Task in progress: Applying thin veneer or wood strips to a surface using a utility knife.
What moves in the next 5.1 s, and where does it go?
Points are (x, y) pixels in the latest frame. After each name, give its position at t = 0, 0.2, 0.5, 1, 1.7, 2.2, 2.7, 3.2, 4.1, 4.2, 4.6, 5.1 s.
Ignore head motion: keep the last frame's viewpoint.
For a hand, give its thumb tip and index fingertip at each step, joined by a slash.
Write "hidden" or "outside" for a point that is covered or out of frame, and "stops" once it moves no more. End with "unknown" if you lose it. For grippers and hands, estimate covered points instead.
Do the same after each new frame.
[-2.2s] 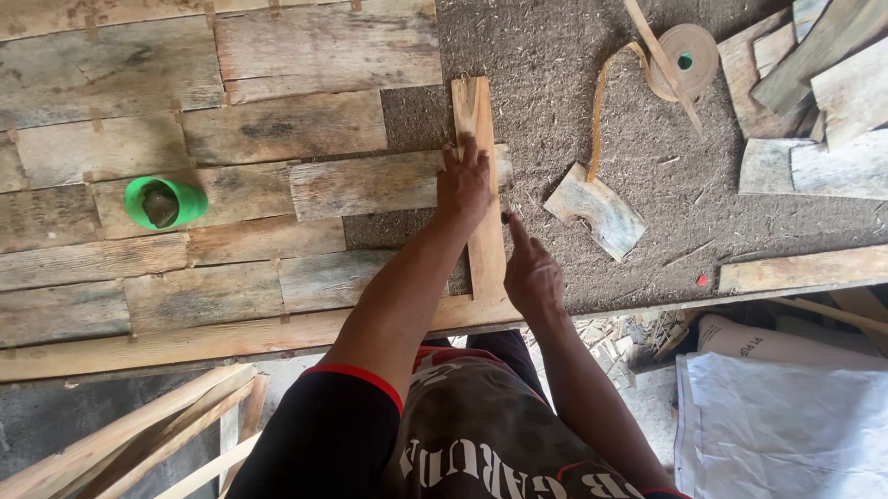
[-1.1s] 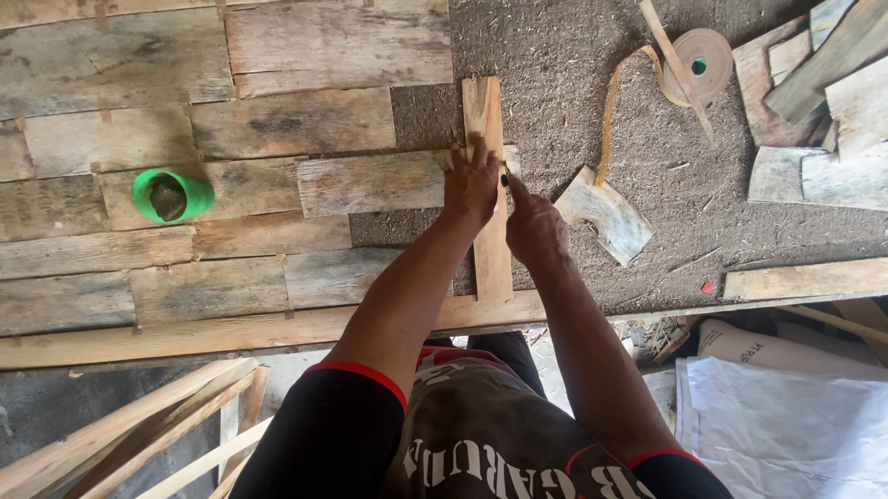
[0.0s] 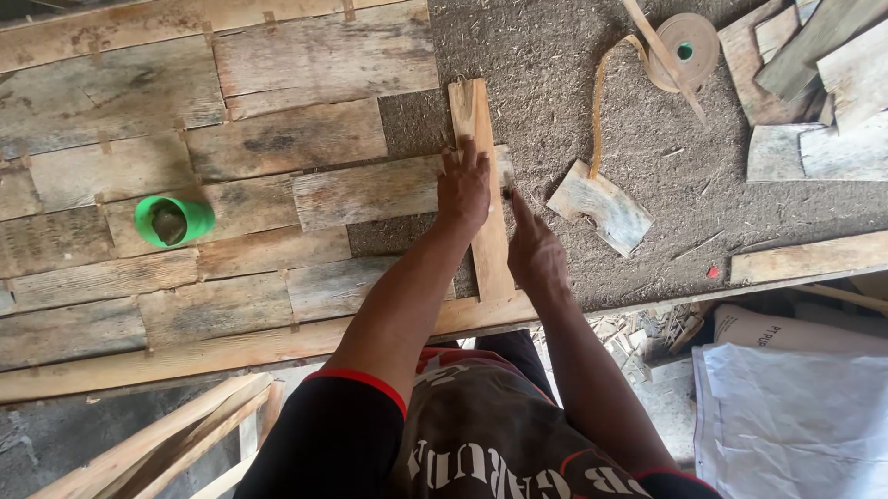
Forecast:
red utility knife: (513, 204) (502, 174) (497, 173) (503, 178) (501, 206) (505, 227) (512, 197) (500, 173) (511, 229) (513, 237) (506, 176) (503, 191)
left hand: (472, 185)/(481, 148) (471, 191)/(480, 150) (470, 192)/(476, 149) (471, 196)/(483, 152) (481, 189)/(480, 157) (497, 204)/(484, 161) (471, 192)/(485, 154) (473, 205)/(482, 150) (504, 201)/(486, 153) (499, 216)/(486, 160) (474, 199)/(486, 150) (474, 197)/(487, 152)
right hand: (523, 219)/(514, 193) (516, 189)/(505, 162) (512, 193)/(504, 165) (521, 203)/(504, 174) (518, 232)/(508, 201) (518, 251)/(507, 219) (526, 219)/(512, 190) (514, 195)/(503, 164) (524, 249)/(513, 216) (528, 263)/(520, 230) (523, 196)/(512, 165) (519, 208)/(508, 178)

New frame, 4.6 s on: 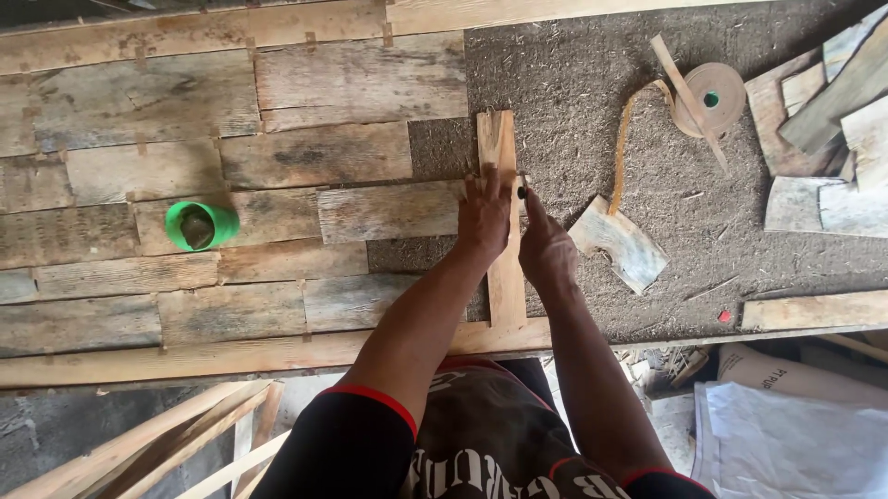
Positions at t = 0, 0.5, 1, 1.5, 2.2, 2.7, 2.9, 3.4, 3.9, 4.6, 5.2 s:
wooden straightedge slat: (502, 220) (499, 219) (501, 212) (501, 217) (528, 188) (680, 232) (675, 231) (701, 223) stops
weathered veneer strip: (423, 209) (422, 208) (423, 202) (422, 207) (425, 207) (426, 199) (425, 199) (447, 224) (429, 266) (420, 310) (421, 326)
red utility knife: (526, 201) (519, 214) (522, 230) (532, 259) (571, 242) (688, 281) (677, 286) (692, 287) stops
left hand: (489, 218)/(505, 171) (489, 216)/(506, 173) (516, 209)/(503, 172) (513, 234)/(503, 175) (503, 207)/(471, 160) (440, 228)/(445, 170) (439, 222)/(446, 165) (461, 251)/(460, 196) (447, 301)/(441, 241) (455, 332)/(441, 275) (457, 341)/(438, 290)
right hand: (539, 221)/(531, 189) (534, 231)/(525, 201) (530, 254)/(526, 223) (537, 283)/(529, 251) (508, 279)/(553, 240) (620, 274)/(681, 277) (621, 272)/(684, 273) (572, 197)/(571, 215) (552, 216)/(555, 226) (596, 264)/(597, 241) (561, 287)/(555, 280)

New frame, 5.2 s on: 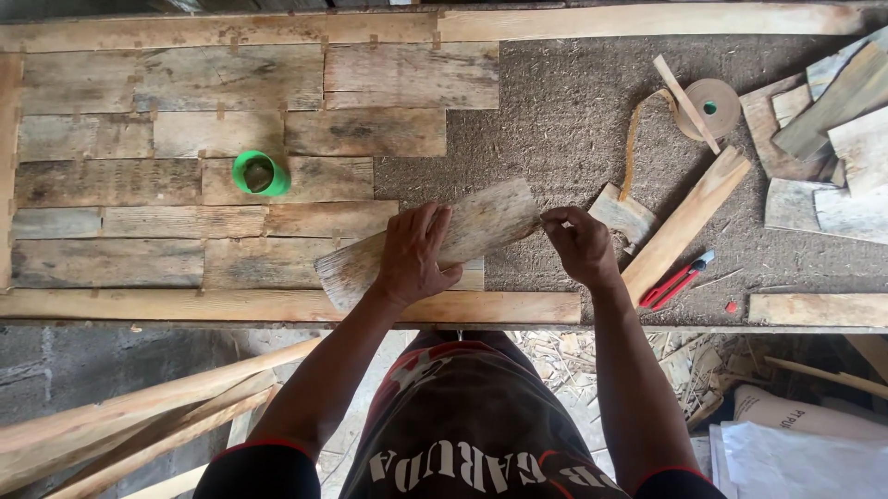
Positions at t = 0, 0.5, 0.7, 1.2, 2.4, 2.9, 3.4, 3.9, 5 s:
weathered veneer strip: (429, 244) (418, 248) (417, 231) (415, 175) (457, 168) (455, 169) stops
left hand: (458, 267)/(446, 207) (452, 271)/(437, 210) (449, 257)/(419, 199) (401, 186)/(397, 186) (369, 219)/(365, 194) (371, 212)/(367, 188) (372, 215)/(366, 188) (371, 213)/(366, 188) (408, 193)/(396, 162)
right hand: (550, 223)/(545, 219) (583, 227)/(579, 222) (642, 261)/(650, 261) (614, 251)/(620, 240) (540, 172)/(543, 174) (534, 175)/(538, 177) (536, 184)/(550, 175) (534, 183)/(546, 174) (526, 185)/(545, 168)

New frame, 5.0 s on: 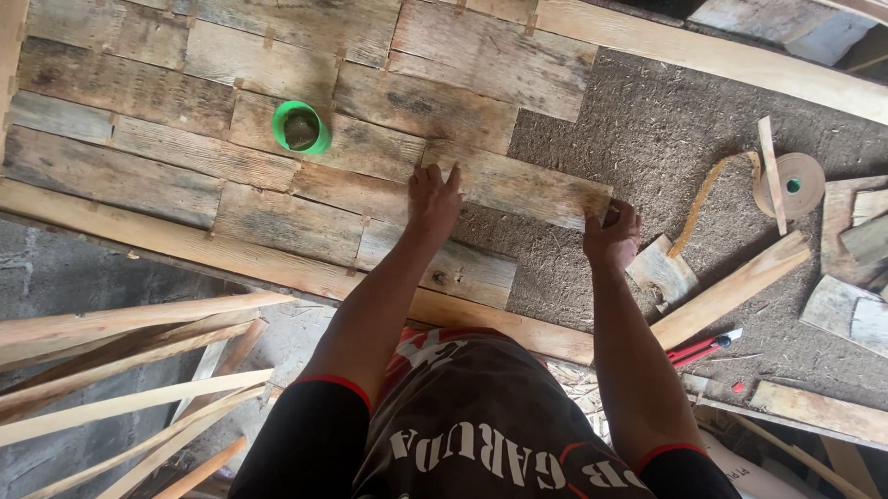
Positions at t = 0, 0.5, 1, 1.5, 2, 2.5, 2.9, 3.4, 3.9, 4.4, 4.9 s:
weathered veneer strip: (515, 186) (517, 185) (516, 180) (515, 178) (515, 187) (512, 188) (513, 189) (514, 193) (574, 189) (580, 194) (569, 200)
red utility knife: (702, 349) (702, 349) (702, 347) (703, 345) (709, 301) (639, 197) (633, 211) stops
left hand: (461, 195)/(456, 158) (460, 196)/(455, 162) (454, 194)/(455, 157) (454, 194)/(453, 155) (449, 189)/(453, 161) (441, 203)/(439, 173) (430, 207)/(435, 181) (424, 204)/(429, 169) (425, 201)/(424, 175) stops
right hand: (588, 216)/(614, 204) (651, 262)/(668, 249) (717, 334)/(733, 329) (700, 333)/(726, 341) (707, 286)/(721, 287) (623, 207)/(664, 182) (565, 216)/(593, 178) (528, 232)/(532, 178) (588, 247)/(603, 194) (585, 254)/(609, 203) (578, 261)/(603, 212)

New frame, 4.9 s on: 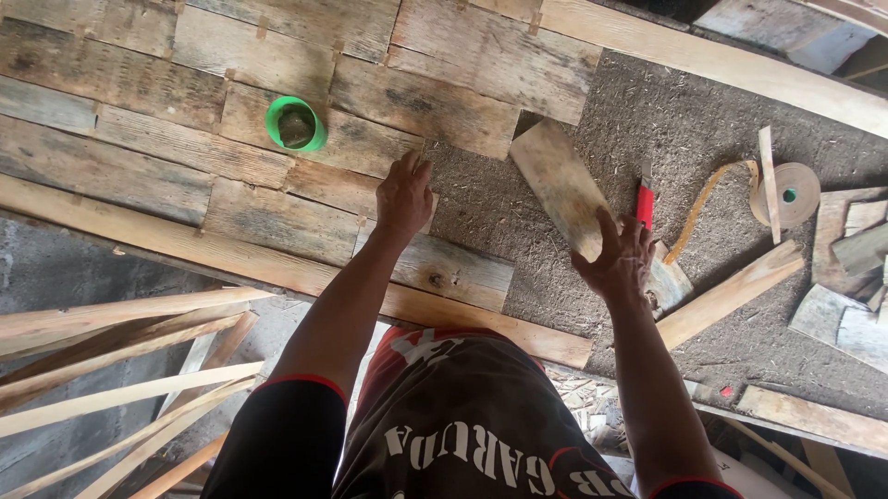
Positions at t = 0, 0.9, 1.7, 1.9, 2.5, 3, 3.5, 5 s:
weathered veneer strip: (569, 197) (535, 201) (516, 188) stops
left hand: (426, 187)/(426, 163) (419, 192)/(420, 161) (416, 197)/(411, 182) (417, 200)/(413, 181) (419, 199)/(416, 192) (420, 201)/(416, 183) (421, 199)/(420, 181) (423, 196)/(426, 184)
right hand: (575, 258)/(602, 210) (547, 244)/(558, 193) (534, 225)/(529, 174) (533, 225)/(528, 173) (530, 225)/(524, 177) (531, 226)/(524, 177) (530, 225)/(523, 178) (611, 213)/(620, 211)

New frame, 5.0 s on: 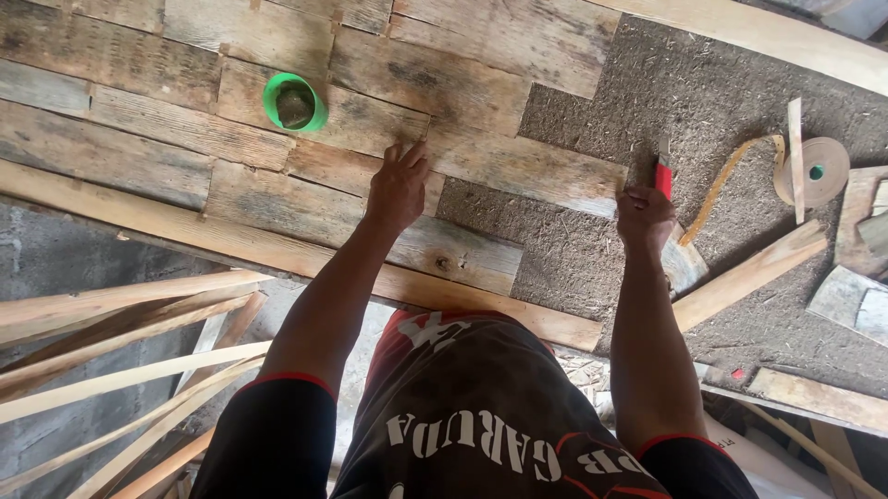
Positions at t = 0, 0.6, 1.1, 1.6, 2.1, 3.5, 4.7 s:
left hand: (423, 179)/(426, 166) (419, 182)/(424, 163) (411, 183)/(426, 160) (417, 181)/(433, 148) (416, 183)/(433, 149) (420, 178)/(434, 147) (437, 160)/(418, 101)
right hand: (620, 193)/(630, 191) (618, 198)/(625, 197) (617, 196)/(625, 194) (615, 194)/(623, 194) (615, 194)/(623, 192) (615, 196)/(623, 193) (489, 180)/(500, 133)

